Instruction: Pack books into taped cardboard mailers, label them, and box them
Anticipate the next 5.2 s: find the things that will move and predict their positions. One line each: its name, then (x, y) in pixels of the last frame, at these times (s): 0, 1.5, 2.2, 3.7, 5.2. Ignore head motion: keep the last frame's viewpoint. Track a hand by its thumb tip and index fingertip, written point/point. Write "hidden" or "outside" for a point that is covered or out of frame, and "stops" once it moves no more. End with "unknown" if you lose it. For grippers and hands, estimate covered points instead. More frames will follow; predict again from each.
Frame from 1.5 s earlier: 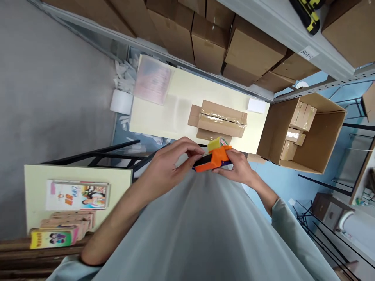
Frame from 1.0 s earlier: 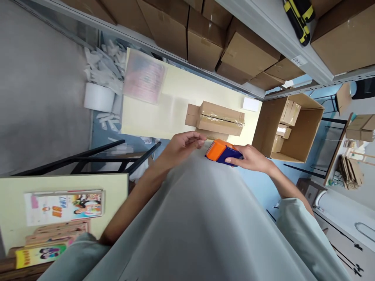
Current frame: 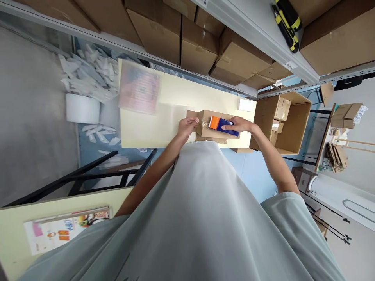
orange and blue tape dispenser: (223, 126) (266, 132) (245, 134) outside outside
small cardboard mailer box: (212, 126) (222, 128) (220, 128) (230, 128) (228, 128)
left hand: (201, 120)/(198, 120) (215, 118)/(212, 125) (210, 120)/(210, 128) (207, 107)/(202, 93) (214, 121)/(201, 113)
right hand: (220, 129)/(229, 131) (269, 135)/(271, 138) (246, 136)/(247, 137) (270, 43)/(274, 22) (240, 124)/(245, 121)

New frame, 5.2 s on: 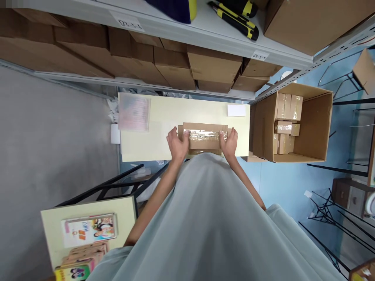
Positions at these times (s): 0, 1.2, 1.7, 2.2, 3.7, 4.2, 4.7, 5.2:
small cardboard mailer box: (204, 137) (189, 109) (187, 130) (181, 125) (170, 120) (167, 118) (165, 118) (171, 114)
pink book in translucent sleeve: (134, 113) (134, 113) (134, 113) (134, 113) (134, 113) (132, 110) (103, 101) (154, 135)
left hand: (189, 131)/(178, 125) (149, 124)/(155, 125) (154, 135)/(163, 140) (144, 122)/(154, 121) (122, 121)/(121, 118) (142, 118)/(135, 112) (78, 107)/(82, 109) (118, 139)/(138, 136)
right hand: (221, 131)/(232, 127) (220, 130)/(223, 126) (207, 137)/(211, 135) (208, 127)/(212, 122) (183, 129)/(190, 124) (166, 133)/(170, 133) (152, 136)/(156, 136) (157, 137)/(168, 123)

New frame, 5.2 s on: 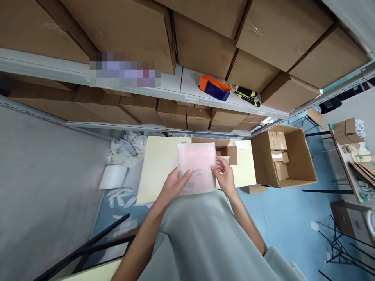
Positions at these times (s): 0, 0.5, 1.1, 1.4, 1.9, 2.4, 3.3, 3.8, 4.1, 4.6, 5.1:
pink book in translucent sleeve: (197, 167) (221, 156) (222, 165) (221, 163) (221, 172) (223, 173) (236, 173) (224, 179) (216, 182) (215, 180) (221, 176)
left hand: (192, 168)/(192, 167) (213, 175)/(217, 165) (220, 169)/(221, 160) (213, 171)/(215, 163) (210, 176)/(212, 169) (216, 171)/(216, 165) (222, 164)/(213, 171) (215, 169)/(216, 160) (211, 171)/(207, 170) (209, 173)/(205, 168) (216, 172)/(211, 166)
right hand: (211, 165)/(213, 156) (203, 178)/(211, 162) (223, 163)/(220, 160) (231, 172)/(230, 170) (221, 174)/(223, 169) unknown

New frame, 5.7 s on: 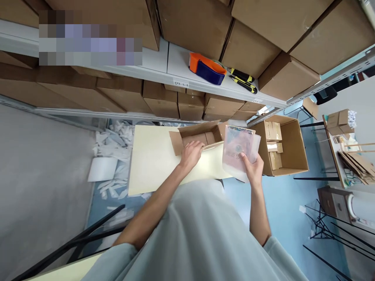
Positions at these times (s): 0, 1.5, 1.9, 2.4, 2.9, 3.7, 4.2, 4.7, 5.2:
small cardboard mailer box: (200, 138) (198, 154) (199, 154) (200, 152) (199, 152) (202, 154) (209, 159) stops
pink book in translucent sleeve: (240, 152) (198, 149) (198, 149) (198, 149) (198, 149) hidden hidden hidden hidden
left hand: (203, 148)/(205, 148) (187, 167)/(174, 152) (197, 172)/(189, 155) (184, 156)/(179, 138) (183, 157)/(181, 140) (187, 154)/(185, 155) (194, 158)/(193, 157) (192, 159)/(192, 156) (190, 158)/(193, 154)
right hand: (242, 153)/(244, 150) (221, 159)/(228, 151) (207, 170)/(208, 158) (214, 152)/(222, 134) (214, 149)/(218, 135) (220, 151)/(220, 150) (225, 159)/(224, 157) (223, 158)/(222, 157) (221, 158)/(218, 155)

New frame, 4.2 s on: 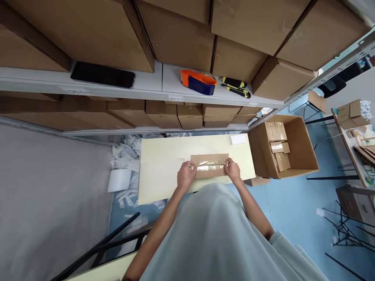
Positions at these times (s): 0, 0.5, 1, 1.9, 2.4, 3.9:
orange and blue tape dispenser: (199, 82) (199, 82) (199, 82) (194, 82) (210, 131) (216, 181)
left hand: (195, 166)/(194, 165) (193, 166)/(193, 164) (192, 166)/(195, 162) (193, 108)/(197, 103) (206, 151)/(204, 147) (208, 175)/(209, 177)
right hand: (226, 164)/(225, 163) (224, 163)/(223, 163) (222, 163)/(219, 161) (204, 90)/(200, 83) (213, 146)/(211, 141) (218, 193)/(217, 188)

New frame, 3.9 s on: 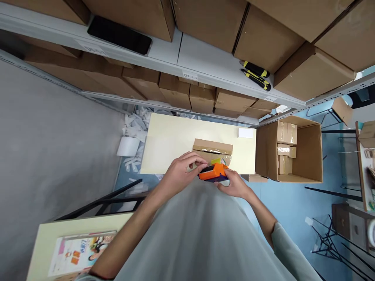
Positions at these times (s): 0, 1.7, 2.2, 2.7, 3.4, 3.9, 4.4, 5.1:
orange and blue tape dispenser: (213, 171) (218, 154) (220, 156) (238, 160) (243, 160) (244, 163) (237, 124) (211, 63)
left hand: (206, 163)/(207, 166) (192, 149)/(190, 148) (196, 146)/(200, 146) unknown
right hand: (213, 183)/(213, 177) (214, 160)/(223, 161) (215, 160)/(226, 164) (236, 165)/(243, 168) (241, 165)/(246, 165) (244, 167)/(245, 167) (239, 131)/(242, 127) (213, 69)/(217, 64)

